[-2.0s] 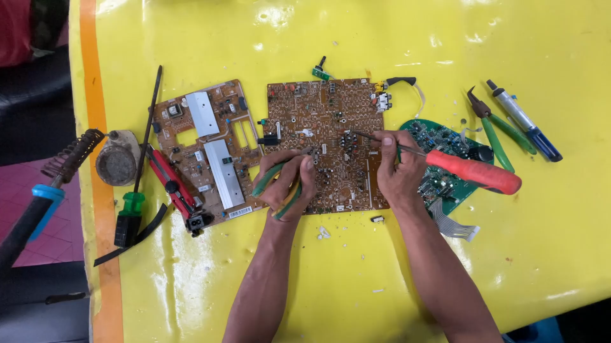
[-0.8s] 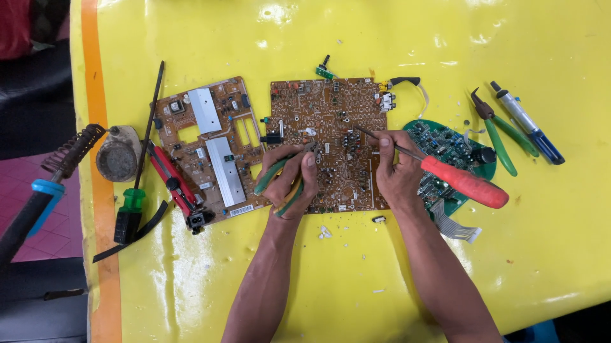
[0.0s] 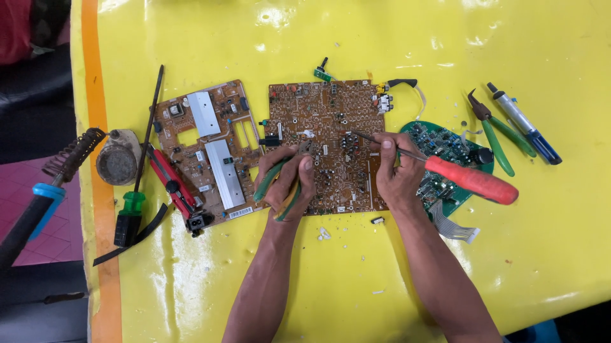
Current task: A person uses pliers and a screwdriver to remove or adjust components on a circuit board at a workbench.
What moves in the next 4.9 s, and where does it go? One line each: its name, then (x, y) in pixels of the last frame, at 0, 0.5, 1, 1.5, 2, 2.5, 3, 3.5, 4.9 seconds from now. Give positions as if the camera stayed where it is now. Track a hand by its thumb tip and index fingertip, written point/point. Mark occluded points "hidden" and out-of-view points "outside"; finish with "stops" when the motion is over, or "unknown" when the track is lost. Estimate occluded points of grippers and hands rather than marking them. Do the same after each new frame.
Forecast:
right hand: (389, 140)/(373, 142) (390, 141)/(375, 143) (392, 140)/(377, 143) (392, 141)/(377, 146) (394, 142)/(379, 146) (397, 139)/(384, 139) (397, 137)/(382, 138) (399, 137)/(385, 138) (389, 137)/(375, 138)

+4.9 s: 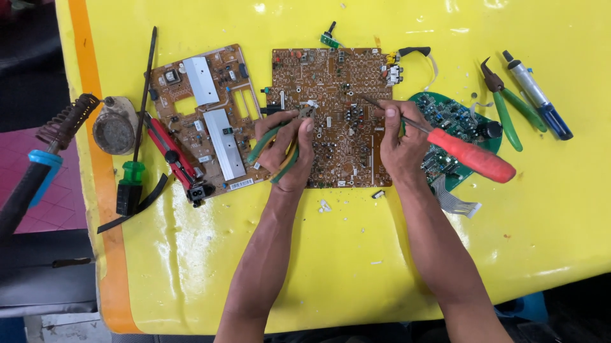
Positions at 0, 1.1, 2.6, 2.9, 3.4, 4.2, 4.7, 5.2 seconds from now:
green and yellow handled pliers: (286, 136) (285, 133) (285, 128) (282, 127) (283, 126) (286, 122) stops
red-handled screwdriver: (436, 137) (426, 136) (418, 139) (420, 139) (415, 136) (419, 138) stops
left hand: (308, 120)/(308, 126) (310, 115)/(306, 121) (315, 116)/(307, 117) (313, 114)/(304, 116) (314, 114)/(306, 116) (316, 110)/(307, 111) (312, 105)/(304, 108) (307, 103)/(303, 108)
right hand: (394, 105)/(379, 106) (382, 106)/(370, 106) (381, 104)/(373, 98) (380, 104)/(372, 98) (377, 102)/(370, 94) (382, 102)/(377, 95) (387, 101)/(380, 96) (393, 99)/(387, 96)

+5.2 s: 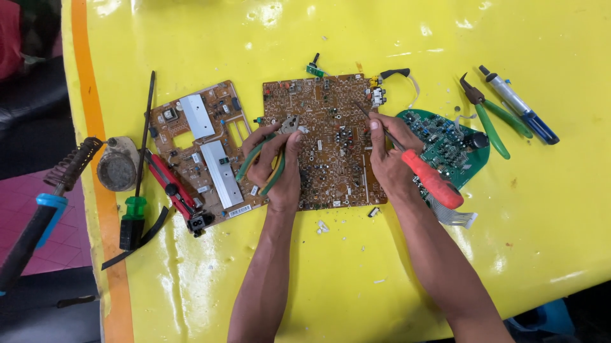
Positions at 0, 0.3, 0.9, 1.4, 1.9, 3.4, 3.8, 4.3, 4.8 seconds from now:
green and yellow handled pliers: (272, 149) (271, 149) (268, 154) (274, 151) (274, 150) (259, 154) stops
red-handled screwdriver: (409, 156) (409, 156) (409, 162) (385, 166) (384, 160) (380, 167) (384, 164) (387, 162) (373, 170)
left hand: (295, 131)/(291, 136) (295, 131)/(289, 137) (293, 133)/(288, 139) (302, 135)/(296, 140) (299, 134)/(293, 136) (285, 134)/(281, 141) stops
right hand: (377, 121)/(371, 118) (376, 121)/(371, 118) (370, 128)/(364, 131) (348, 135)/(342, 132) (342, 131)/(335, 123) (341, 137)/(336, 141) (341, 136)/(338, 140) (342, 138)/(337, 140) (328, 143)/(324, 143)

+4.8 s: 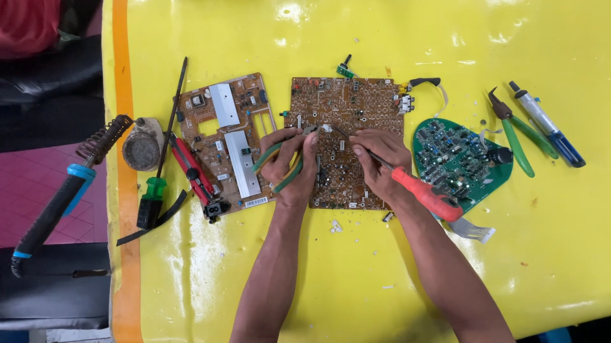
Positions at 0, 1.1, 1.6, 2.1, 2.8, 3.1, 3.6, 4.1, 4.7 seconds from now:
green and yellow handled pliers: (288, 152) (285, 158) (289, 160) (304, 161) (289, 161) (285, 154) (286, 153) stops
red-handled screwdriver: (398, 174) (409, 170) (407, 172) (405, 172) (409, 175) (404, 172) (409, 173) (420, 174) (440, 168)
left hand: (313, 133)/(308, 138) (303, 139)/(308, 146) (313, 142)/(314, 147) (335, 143)/(323, 147) (305, 143)/(308, 151) (304, 133)/(306, 141) (312, 135)/(307, 140) (307, 131)/(306, 138) (306, 129)/(304, 138)
right hand: (356, 143)/(351, 143) (368, 140)/(362, 145) (365, 142)/(361, 146) (363, 143)/(358, 146) (368, 141)/(361, 143) (368, 140)/(362, 144) (374, 138)/(367, 143) (387, 135)/(379, 140) (404, 135)/(394, 140)

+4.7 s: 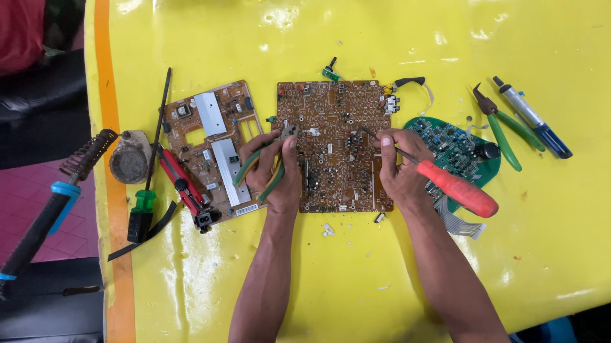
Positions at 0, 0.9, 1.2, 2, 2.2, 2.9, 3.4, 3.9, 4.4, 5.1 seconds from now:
green and yellow handled pliers: (270, 156) (271, 156) (272, 155) (267, 152) (273, 153) (282, 150) stops
red-handled screwdriver: (425, 168) (440, 160) (441, 159) (443, 159) (438, 161) (424, 166) (418, 164) stops
left hand: (290, 135)/(289, 144) (291, 134)/(290, 145) (292, 134)/(290, 144) (291, 132)/(290, 141) (300, 134)/(294, 143) (312, 135)/(301, 137) (311, 133)/(303, 135) (309, 134)/(298, 137) (315, 136)/(307, 139) (310, 133)/(303, 139)
right hand: (388, 137)/(379, 142) (402, 134)/(389, 140) (405, 131)/(392, 138) (405, 130)/(393, 135) (401, 131)/(390, 134) (387, 132)/(379, 136) (381, 132)/(374, 133) (385, 131)/(376, 131) (381, 133)/(372, 135) (385, 133)/(375, 136)

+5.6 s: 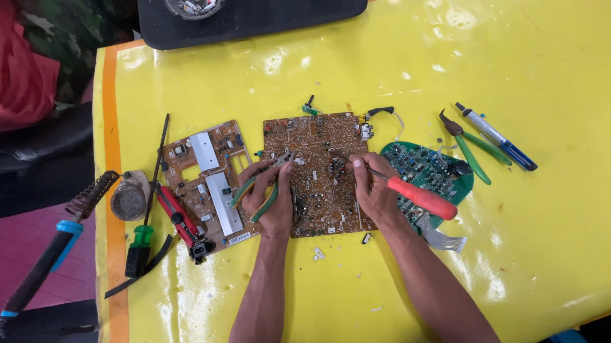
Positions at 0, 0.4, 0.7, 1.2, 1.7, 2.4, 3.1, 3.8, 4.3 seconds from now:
right hand: (359, 160)/(351, 164) (358, 158)/(349, 160) (356, 159)/(348, 161) (355, 159)/(347, 161) (355, 159)/(348, 160) (356, 158)/(349, 161) (359, 155)/(351, 157) (364, 153)/(357, 153) (366, 152)/(361, 153)

